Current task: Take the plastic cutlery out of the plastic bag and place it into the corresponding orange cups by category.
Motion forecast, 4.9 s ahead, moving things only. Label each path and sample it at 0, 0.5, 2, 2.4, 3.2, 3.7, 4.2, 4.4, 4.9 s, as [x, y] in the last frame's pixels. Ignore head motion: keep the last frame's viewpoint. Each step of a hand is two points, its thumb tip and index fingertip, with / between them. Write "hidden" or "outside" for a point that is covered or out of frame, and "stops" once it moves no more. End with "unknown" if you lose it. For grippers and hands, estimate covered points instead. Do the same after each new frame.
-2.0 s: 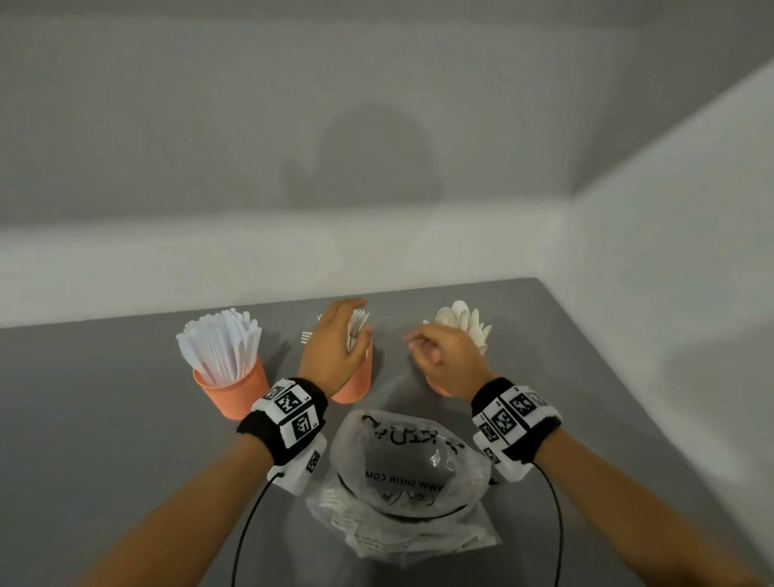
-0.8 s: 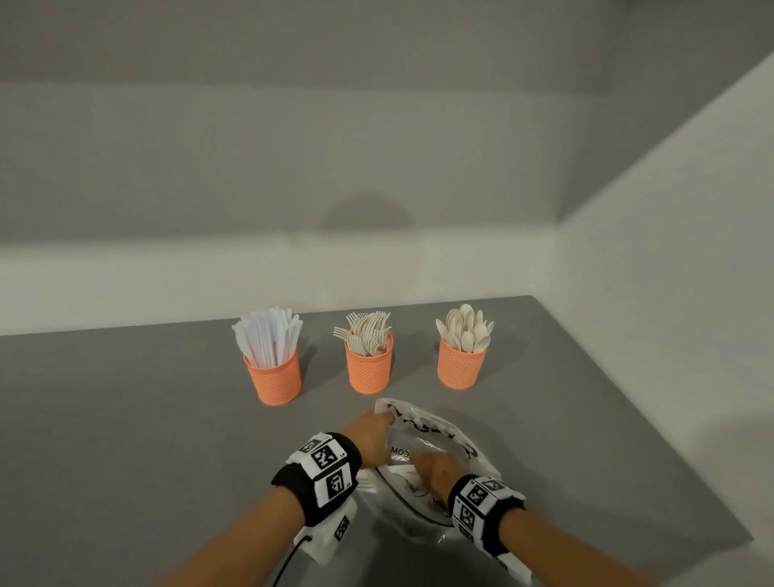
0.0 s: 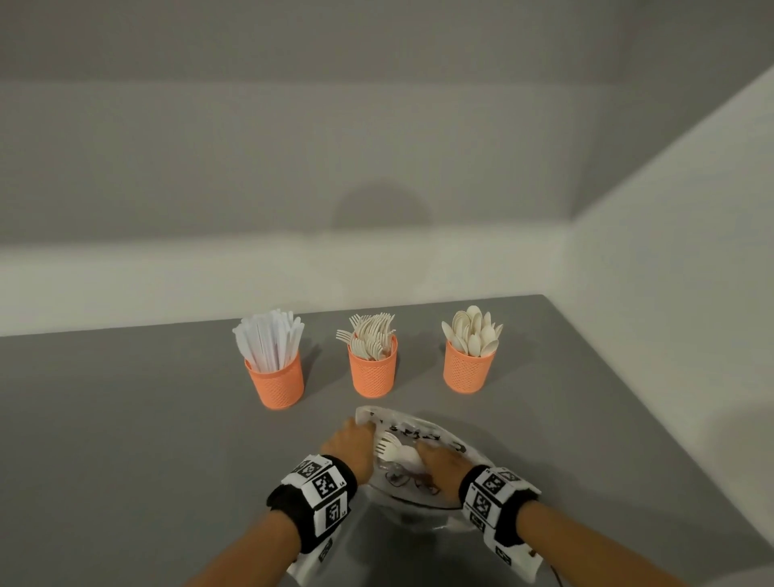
clear printed plastic bag: [414, 466] [420, 457] [418, 446] stops
bunch of mixed white plastic cutlery: [402, 454] [405, 453] [435, 356] [396, 332] [346, 361] [342, 357] [337, 358] [342, 356] [354, 351]
left hand: [365, 455]/[372, 424] [368, 441]/[375, 421] [369, 375]/[382, 374] [355, 363]/[388, 373] [364, 334]/[368, 343] [344, 323]/[332, 334] [314, 328]/[315, 337] [325, 335]/[322, 348] [280, 317]/[294, 317]
right hand: [423, 471]/[421, 454] [403, 458]/[413, 465] [426, 330]/[430, 327] [375, 311]/[386, 307] [336, 386]/[332, 382] [320, 366]/[324, 367] [330, 348]/[318, 365] [333, 347]/[321, 360] [342, 343]/[332, 368]

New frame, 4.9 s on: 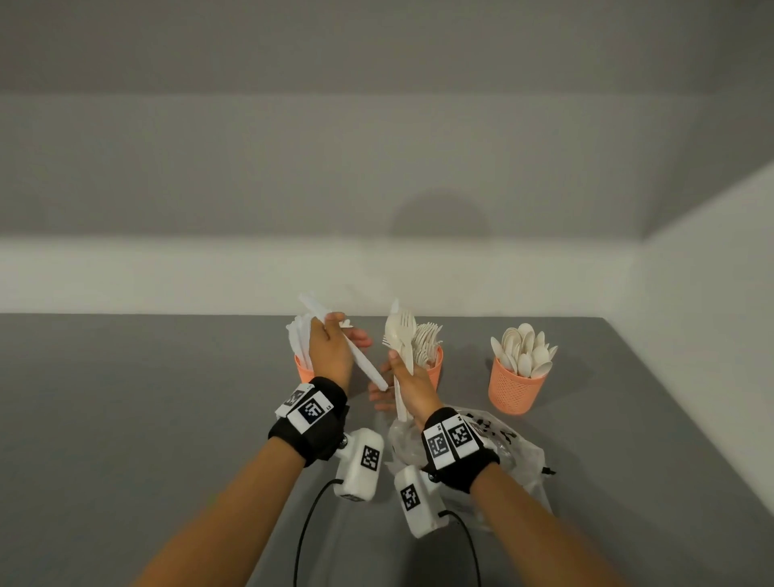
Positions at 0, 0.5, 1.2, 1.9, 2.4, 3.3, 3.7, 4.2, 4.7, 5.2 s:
bunch of mixed white plastic cutlery: [400, 357] [386, 368] [379, 364] [390, 354] [390, 356] [409, 366] [418, 357] [424, 376] [418, 387] [421, 392]
few white plastic knives: [345, 343] [337, 350] [323, 366] [283, 287] [317, 330] hidden hidden hidden hidden hidden
few white plastic forks: hidden hidden hidden hidden hidden [377, 355] [377, 365] [376, 358] [382, 373] [381, 366]
left hand: [332, 317]/[346, 319] [359, 323]/[358, 330] [333, 346]/[338, 353] [302, 274]/[304, 301] [328, 322]/[330, 328] [356, 329]/[377, 336] [404, 339]/[401, 354] [375, 324]/[388, 338] [400, 331]/[407, 353] [394, 334]/[401, 345]
right hand: [389, 348]/[378, 372] [375, 357]/[355, 367] [367, 359]/[352, 363] [385, 340]/[365, 351] [384, 347]/[364, 349] [396, 354]/[378, 364] [409, 362]/[397, 365] [414, 369]/[409, 380] [415, 361]/[399, 388] [412, 369]/[392, 395]

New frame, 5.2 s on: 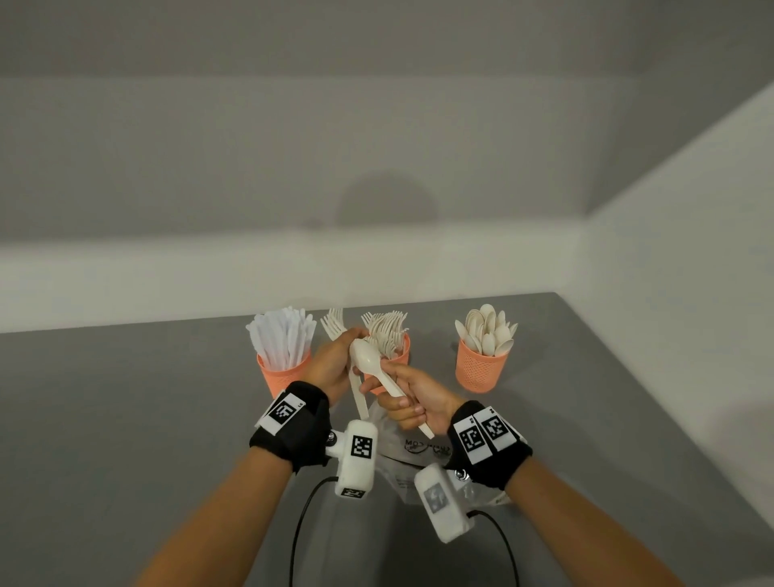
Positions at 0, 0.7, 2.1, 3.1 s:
bunch of mixed white plastic cutlery: [389, 382] [505, 303] hidden hidden
few white plastic forks: [347, 361] [325, 353] [395, 328] hidden
left hand: [358, 327]/[367, 337] [334, 333]/[335, 332] [386, 300]/[391, 276] [416, 332]/[388, 311]
right hand: [379, 361]/[361, 390] [496, 304]/[490, 291] [480, 300]/[477, 300] [460, 325]/[467, 309]

